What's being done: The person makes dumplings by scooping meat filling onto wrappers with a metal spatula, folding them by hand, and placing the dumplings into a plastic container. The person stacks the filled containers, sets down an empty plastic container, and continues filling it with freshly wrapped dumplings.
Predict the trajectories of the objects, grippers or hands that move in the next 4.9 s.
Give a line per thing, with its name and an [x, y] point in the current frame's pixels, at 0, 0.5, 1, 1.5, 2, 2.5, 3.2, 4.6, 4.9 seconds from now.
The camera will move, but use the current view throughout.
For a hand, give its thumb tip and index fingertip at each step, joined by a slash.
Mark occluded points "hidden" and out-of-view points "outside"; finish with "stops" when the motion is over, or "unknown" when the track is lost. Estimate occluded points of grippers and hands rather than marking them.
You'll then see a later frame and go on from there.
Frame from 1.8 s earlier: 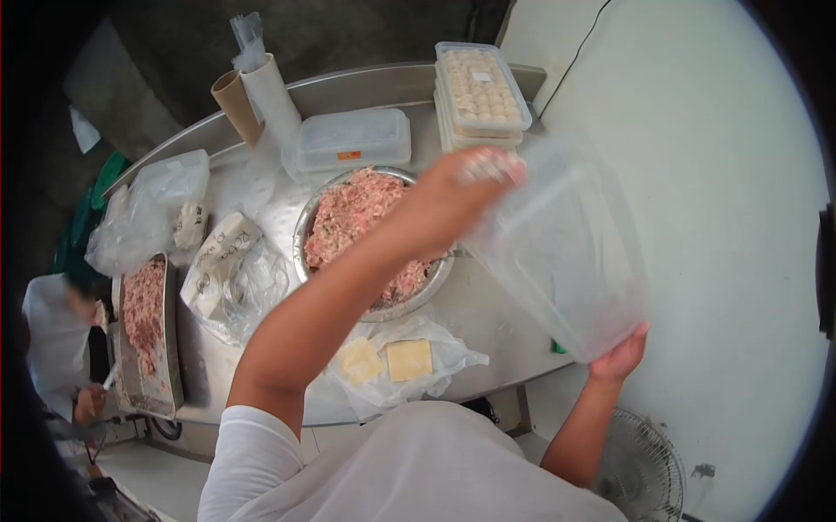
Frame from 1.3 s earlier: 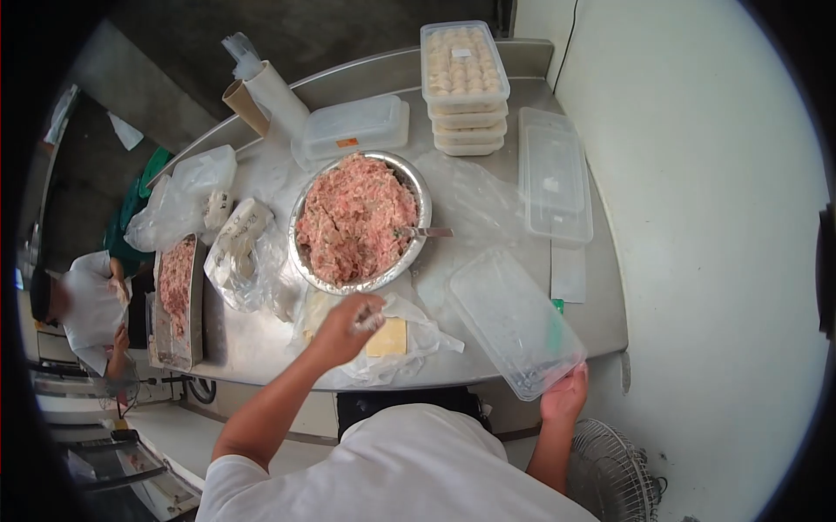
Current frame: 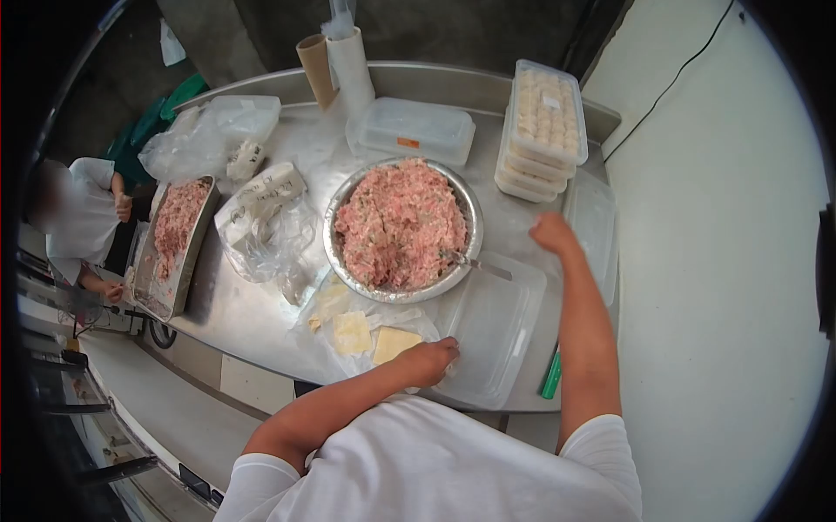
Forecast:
clear plastic container: [490, 329] [498, 331] [495, 309] stops
thin clear plastic sheet: [512, 232] [517, 292] [492, 326] [493, 330] [494, 331] [499, 307] [483, 306] stops
metal spatula: [477, 265] [477, 265] [477, 265] [477, 265] [477, 265] [477, 265] [477, 265] [459, 254] [454, 266]
left hand: [442, 370]/[453, 355] [449, 359]/[461, 344] [492, 305]/[500, 291] [497, 306]/[509, 283] [506, 311]/[517, 284] [515, 297]/[524, 270] [385, 366]/[389, 349] [397, 360]/[400, 347] [396, 358]/[401, 348]
right hand: [534, 230]/[536, 228] [510, 333]/[514, 329] [466, 359]/[473, 355] [452, 395]/[459, 384] [460, 397]/[464, 379] [479, 368]/[467, 351] [420, 353]/[429, 341] [489, 256]/[489, 258] [481, 261]/[480, 265]

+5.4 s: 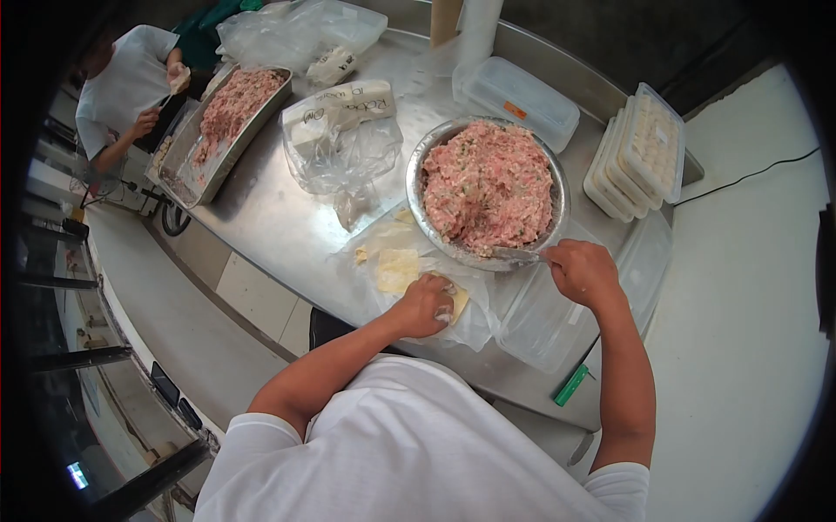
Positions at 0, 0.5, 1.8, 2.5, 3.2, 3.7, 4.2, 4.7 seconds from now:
metal spatula: [529, 256] [527, 253] [212, 293] [451, 276] [439, 263] [484, 287] [580, 297] [625, 316]
yellow dumpling wrapper: [451, 299] [414, 269] [210, 405] [299, 265] [391, 232] [447, 252] [528, 276] [589, 336]
left hand: [441, 317]/[447, 308] [420, 270]/[420, 264] [226, 369]/[227, 340] [288, 243]/[308, 223] [364, 211]/[395, 204] [455, 279]/[454, 238] [526, 273]/[521, 276] [571, 341]/[585, 334]
right hand: [562, 259]/[554, 259] [545, 262]/[538, 248] [250, 346]/[236, 314] [446, 311]/[455, 291] [489, 285]/[481, 271] [539, 318]/[528, 300] [553, 324]/[556, 324] [588, 336]/[586, 329]

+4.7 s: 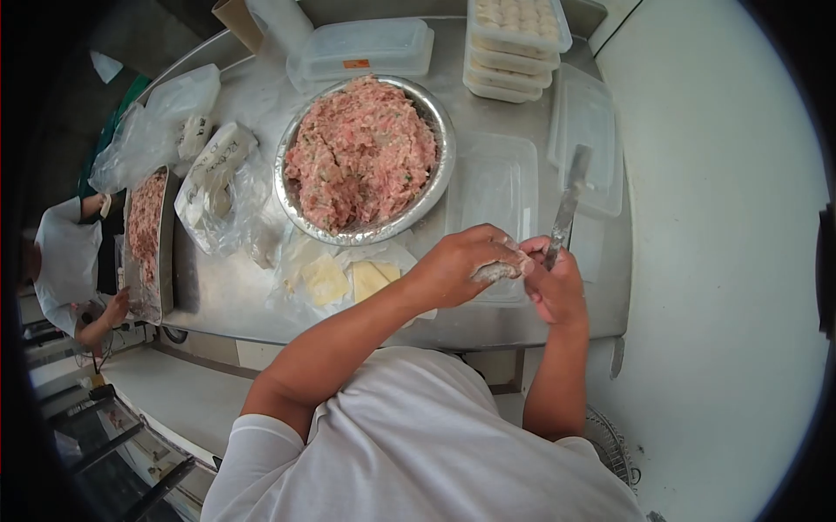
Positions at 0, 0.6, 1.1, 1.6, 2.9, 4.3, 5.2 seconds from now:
metal spatula: [567, 209] [550, 227] [329, 234] [219, 338] [458, 221] [383, 251] [362, 267]
yellow dumpling wrapper: [499, 269] [510, 286] hidden hidden [506, 285] stops
yellow dumpling wrapper: hidden hidden hidden hidden [373, 284] [355, 274] [321, 260]
left hand: [504, 272]/[516, 258] [492, 283]/[509, 273] [333, 314]/[322, 301] [264, 373]/[256, 372] [372, 299]/[377, 292] [330, 258]/[349, 248] [296, 250]/[319, 237]
right hand: [527, 256]/[524, 247] [529, 255]/[540, 250] [349, 278]/[344, 267] [256, 360]/[248, 357] [484, 235]/[471, 216] [432, 246]/[409, 245] [416, 267]/[398, 263]

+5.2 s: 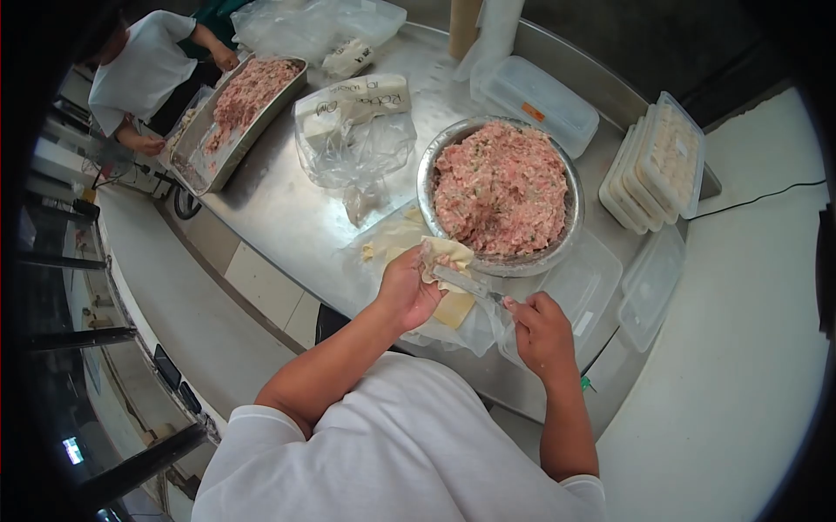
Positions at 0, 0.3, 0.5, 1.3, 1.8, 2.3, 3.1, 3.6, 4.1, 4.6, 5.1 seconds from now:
metal spatula: [475, 288] [478, 280] [483, 269] [555, 296] [613, 333] [596, 337] [538, 261] [516, 259] [545, 255] [479, 280] [470, 290]
yellow dumpling wrapper: [445, 261] [448, 244] [446, 238] [496, 296] [537, 341] [532, 358] stops
yellow dumpling wrapper: hidden hidden hidden hidden hidden hidden [456, 300] [456, 301] [435, 277] [397, 261] [413, 260]
left hand: [424, 237]/[450, 240] [424, 222]/[455, 225] [407, 213]/[450, 212] [526, 295]/[534, 292] [539, 345]/[554, 339] [527, 350]/[541, 352] [447, 324]/[458, 316] [445, 322]/[450, 318] [421, 260]/[424, 257] [371, 238]/[396, 226] [393, 236]/[421, 230]
right hand: [519, 315]/[509, 305] [524, 309]/[516, 294] [523, 305]/[515, 287] [515, 319]/[512, 306] [585, 343]/[586, 339] [578, 346]/[575, 347] [553, 269]/[546, 266] [547, 268]/[539, 264] [563, 280]/[567, 262] [478, 317]/[488, 298] [510, 319]/[503, 301]

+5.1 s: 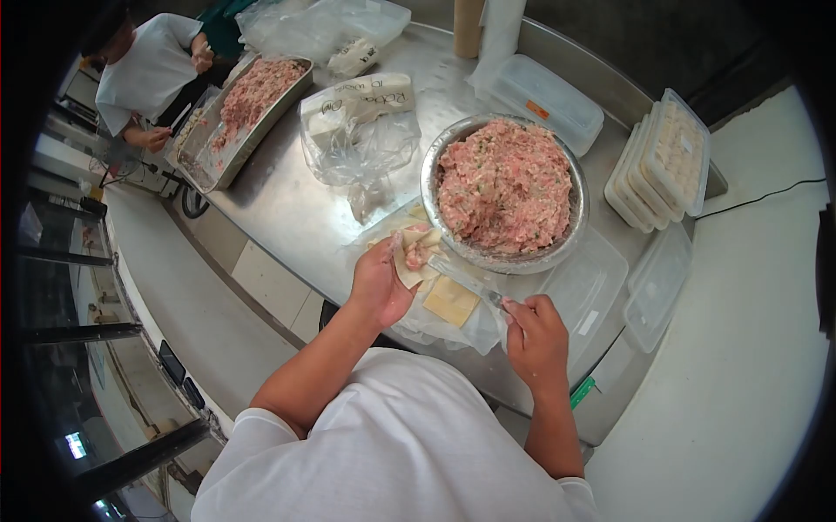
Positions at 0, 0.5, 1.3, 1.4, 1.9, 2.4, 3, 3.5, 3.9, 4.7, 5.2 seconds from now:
metal spatula: [473, 286] [483, 285] [615, 351] [617, 357] [609, 343] [599, 338] [560, 268] [521, 244] [524, 269] [491, 275] [536, 312]
yellow dumpling wrapper: [415, 256] [437, 259] [556, 339] [559, 346] [533, 351] [533, 351] [525, 348] stops
yellow dumpling wrapper: hidden hidden hidden hidden hidden hidden [460, 300] [460, 301] [439, 292] [457, 257] [492, 284]
left hand: [396, 231]/[423, 225] [424, 241]/[437, 231] [580, 345]/[587, 337] [577, 355]/[595, 336] [527, 348]/[535, 346] [526, 345]/[534, 345] [450, 314]/[464, 301] [454, 302]/[462, 294] [436, 280]/[441, 278] [444, 220]/[467, 221] [495, 289]/[502, 276]
right hand: [513, 316]/[506, 297] [530, 318]/[526, 300] [562, 355]/[559, 345] [570, 353]/[568, 346] [582, 352]/[584, 351] [578, 349]/[575, 350] [579, 287]/[573, 278] [560, 259]/[551, 256] [555, 281]/[545, 269] [533, 308]/[525, 289] [575, 341]/[572, 324]

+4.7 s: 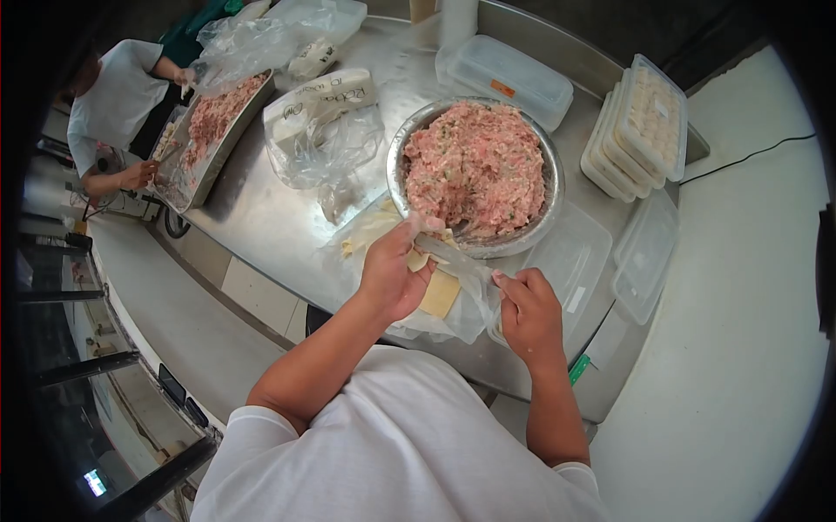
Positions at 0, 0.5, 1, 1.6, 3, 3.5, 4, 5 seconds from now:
metal spatula: [464, 262] [514, 296] [603, 321] [594, 311] [507, 233] [474, 221] [482, 227] [498, 238]
yellow dumpling wrapper: [425, 248] [464, 271] [550, 324] [516, 329] [501, 324] stops
yellow dumpling wrapper: hidden hidden hidden hidden [439, 287] [400, 271] [411, 288] [391, 290]
left hand: [408, 212]/[432, 210] [470, 276]/[476, 262] [556, 327]/[573, 310] [506, 326]/[516, 326] [433, 311]/[441, 303] [387, 251]/[395, 244] [411, 288]/[424, 270] [371, 270]/[393, 261]
right hand: [511, 292]/[501, 273] [558, 323]/[553, 305] [556, 327]/[552, 319] [574, 320]/[578, 319] [539, 240]/[536, 242] [513, 236]/[499, 226] [521, 240]/[507, 226] [539, 244]/[526, 237]

